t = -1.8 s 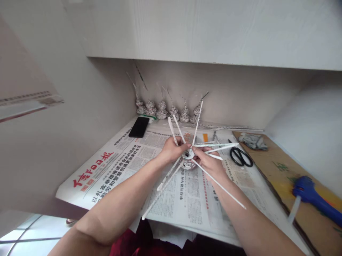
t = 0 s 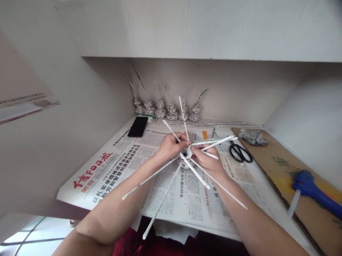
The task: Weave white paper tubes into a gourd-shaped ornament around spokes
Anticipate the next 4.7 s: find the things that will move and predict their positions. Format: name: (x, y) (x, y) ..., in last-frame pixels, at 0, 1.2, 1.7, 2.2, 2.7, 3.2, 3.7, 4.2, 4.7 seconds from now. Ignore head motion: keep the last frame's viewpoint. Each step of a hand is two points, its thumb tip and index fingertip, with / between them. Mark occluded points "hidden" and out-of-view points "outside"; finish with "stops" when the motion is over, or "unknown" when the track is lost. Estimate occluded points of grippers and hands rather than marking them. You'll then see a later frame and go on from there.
woven paper gourd with long white spokes: (186, 156) (186, 158) (186, 153) (187, 153) (187, 151) (188, 149) stops
right hand: (189, 146)/(194, 149) (189, 148)/(193, 151) (189, 144)/(192, 146) (192, 142)/(194, 146) (193, 144)/(191, 139) (191, 146)/(192, 142) (193, 142)/(193, 142) (194, 141)/(193, 144) (193, 142)/(194, 140)

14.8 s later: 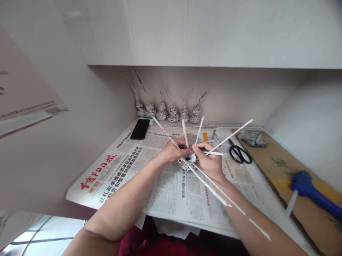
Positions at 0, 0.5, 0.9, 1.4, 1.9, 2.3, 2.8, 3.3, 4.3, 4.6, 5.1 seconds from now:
woven paper gourd with long white spokes: (188, 160) (190, 155) (192, 155) (190, 157) (189, 160) (189, 160) (190, 161) (187, 151) (187, 144) (192, 149) (193, 153)
left hand: (195, 152)/(194, 151) (193, 146)/(192, 145) (190, 155)/(193, 137) (191, 146)/(188, 144) (194, 146)/(188, 145) (193, 144)/(188, 147) (194, 149)/(189, 150) (190, 142)/(187, 144) (187, 135)/(184, 138) (192, 140)/(191, 142) (194, 144)/(192, 146)
right hand: (193, 146)/(193, 148) (193, 145)/(194, 147) (196, 145)/(196, 148) (193, 146)/(193, 148) (193, 149)/(192, 150) (192, 148)/(193, 150) (193, 148)/(192, 148) (200, 140)/(201, 139) (191, 147)/(192, 143) (194, 144)/(196, 144) (194, 144)/(195, 145)

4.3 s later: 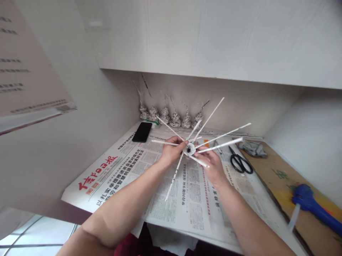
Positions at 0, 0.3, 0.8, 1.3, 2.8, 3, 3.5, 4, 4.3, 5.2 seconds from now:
woven paper gourd with long white spokes: (190, 150) (194, 155) (195, 159) (196, 161) (194, 163) (193, 163) (191, 162) (190, 162) (191, 161) (193, 163)
left hand: (189, 141)/(187, 144) (195, 146)/(193, 148) (197, 150)/(194, 152) (197, 150)/(195, 152) (197, 150)/(196, 150) (195, 153)/(198, 153) (192, 154)/(196, 153) (193, 149)/(190, 153) (193, 148)/(188, 154) (192, 154)/(192, 148)
right hand: (194, 153)/(194, 149) (197, 150)/(198, 151) (196, 150)/(197, 152) (198, 149)/(199, 153) (197, 149)/(198, 155) (197, 150)/(198, 155) (196, 153)/(197, 153) stops

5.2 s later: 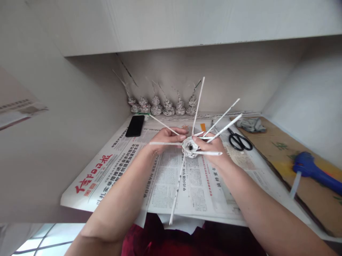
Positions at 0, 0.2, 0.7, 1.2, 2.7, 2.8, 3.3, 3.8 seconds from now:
woven paper gourd with long white spokes: (190, 148) (190, 149) (190, 149) (190, 149) (187, 146) (187, 146) (187, 143) (186, 140)
left hand: (187, 139)/(187, 133) (193, 139)/(190, 136) (193, 133)/(187, 137) (194, 138)/(189, 140) (191, 135)/(188, 136) (191, 134)/(188, 135) stops

